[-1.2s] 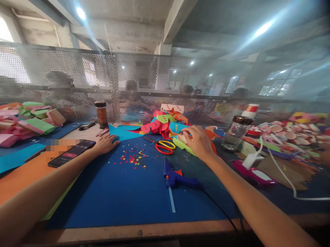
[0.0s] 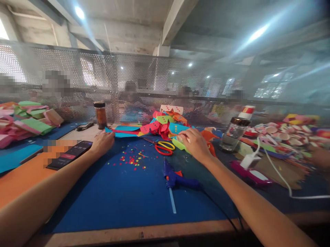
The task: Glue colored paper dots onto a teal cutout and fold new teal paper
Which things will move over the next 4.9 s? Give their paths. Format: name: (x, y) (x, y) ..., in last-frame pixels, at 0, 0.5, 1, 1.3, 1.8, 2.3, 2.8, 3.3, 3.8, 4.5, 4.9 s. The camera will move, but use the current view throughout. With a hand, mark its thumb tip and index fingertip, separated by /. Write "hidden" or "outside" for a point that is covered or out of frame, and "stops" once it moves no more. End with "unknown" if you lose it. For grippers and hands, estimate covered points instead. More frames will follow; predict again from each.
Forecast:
teal paper triangle: (122, 133) (124, 129) (108, 104) (117, 135) (125, 146) (116, 198) (115, 194) (117, 195) (122, 194) (119, 187) (119, 184)
blue hot glue gun: (176, 180) (176, 180) (176, 180) (176, 180) (176, 180) (176, 180) (176, 180) (176, 179) (186, 178) (181, 177) (181, 177)
left hand: (116, 140)/(115, 135) (113, 131)/(113, 129) (101, 117)/(101, 118) (102, 146)/(102, 145) (98, 161)/(99, 157) (107, 223)/(115, 213) (113, 227)/(119, 217) (113, 225)/(118, 215) (122, 225)/(127, 216) (117, 215)/(123, 211) (119, 210)/(123, 211)
right hand: (182, 135)/(179, 136) (182, 135)/(179, 136) (178, 134)/(175, 134) (143, 175)/(140, 149) (154, 160)/(151, 159) (147, 201)/(144, 203) (144, 223)/(142, 216) (183, 182)/(179, 174) (196, 181)/(193, 176) (150, 205)/(142, 207) (140, 206)/(138, 209)

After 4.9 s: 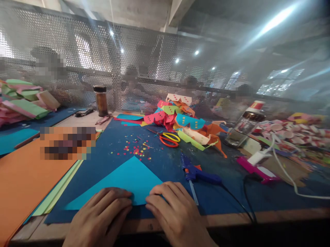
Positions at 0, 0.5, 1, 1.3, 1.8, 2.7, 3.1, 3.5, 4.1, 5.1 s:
left hand: (129, 207)/(133, 206) (126, 207)/(128, 206) (127, 201)/(128, 203) (125, 203)/(127, 203) (126, 200)/(126, 202) (128, 200)/(125, 202) (129, 200)/(125, 201) (125, 203)/(122, 200) (120, 206)/(116, 201) (103, 207)/(99, 201)
right hand: (151, 202)/(148, 204) (147, 200)/(148, 206) (142, 199)/(143, 206) stops

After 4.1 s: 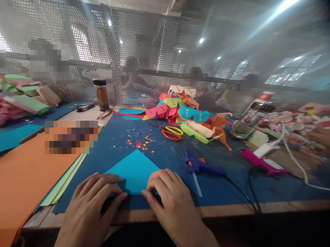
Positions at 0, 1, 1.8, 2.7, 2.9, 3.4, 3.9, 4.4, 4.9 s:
left hand: (124, 197)/(120, 192) (108, 198)/(104, 193) (125, 199)/(129, 194) (133, 191)/(133, 192) (133, 190)/(132, 191) (133, 191)/(132, 193) (135, 192)/(132, 194) stops
right hand: (147, 188)/(150, 193) (146, 189)/(151, 194) (145, 189)/(150, 193) (144, 187)/(147, 193) (144, 190)/(148, 194) (146, 189)/(150, 194) (152, 188)/(156, 193) (159, 188)/(163, 194) (165, 188)/(168, 195)

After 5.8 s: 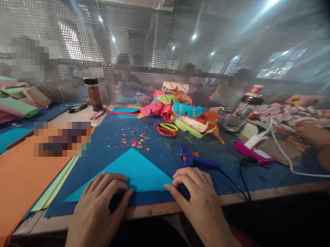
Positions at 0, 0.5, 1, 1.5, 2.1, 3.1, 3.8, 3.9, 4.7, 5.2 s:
teal paper triangle: (132, 171) (132, 171) (133, 171) (133, 171) (132, 170) (130, 169) (127, 90) (134, 84) (137, 138) (138, 138)
blue hot glue gun: (192, 160) (192, 160) (192, 160) (192, 160) (192, 160) (190, 159) (198, 155) stops
left hand: (131, 190)/(127, 192) (130, 192)/(125, 191) (132, 191)/(127, 193) (132, 191)/(126, 192) (130, 189)/(126, 192) (123, 183)/(123, 186) (115, 72)/(110, 76) (124, 81)/(121, 87) (130, 146)/(129, 151) (132, 147)/(130, 150)
right hand: (168, 181)/(176, 189) (171, 180)/(180, 187) (181, 178)/(182, 183) (189, 178)/(182, 176) (144, 187)/(147, 191) (187, 161)/(185, 158) (207, 149)/(203, 145) (201, 135)/(198, 132) (145, 150)/(147, 151) (147, 148)/(150, 149)

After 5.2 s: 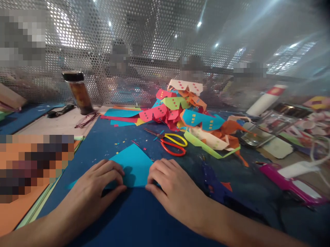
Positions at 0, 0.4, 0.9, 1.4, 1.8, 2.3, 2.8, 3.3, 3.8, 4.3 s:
teal paper triangle: (134, 166) (133, 166) (133, 164) (132, 170) (130, 170) stops
left hand: (124, 183)/(122, 187) (126, 182)/(124, 186) (125, 182)/(124, 185) (122, 188)/(121, 191) (120, 190)/(119, 193) (119, 187)/(115, 192) (120, 188)/(112, 194) (119, 188)/(110, 192) (116, 189)/(108, 193) (110, 190)/(104, 191)
right hand: (148, 185)/(151, 187) (147, 183)/(150, 185) (145, 182)/(148, 183) (141, 192)/(147, 191) (141, 190)/(145, 190) stops

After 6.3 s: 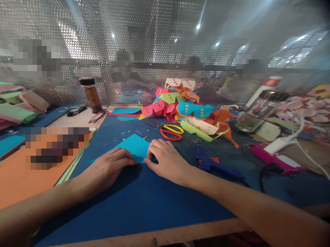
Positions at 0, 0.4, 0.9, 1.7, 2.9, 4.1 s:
right hand: (147, 159)/(151, 160) (149, 158)/(153, 160) (151, 158)/(154, 161) (153, 158)/(158, 160) (160, 159)/(163, 160) (168, 159)/(170, 161)

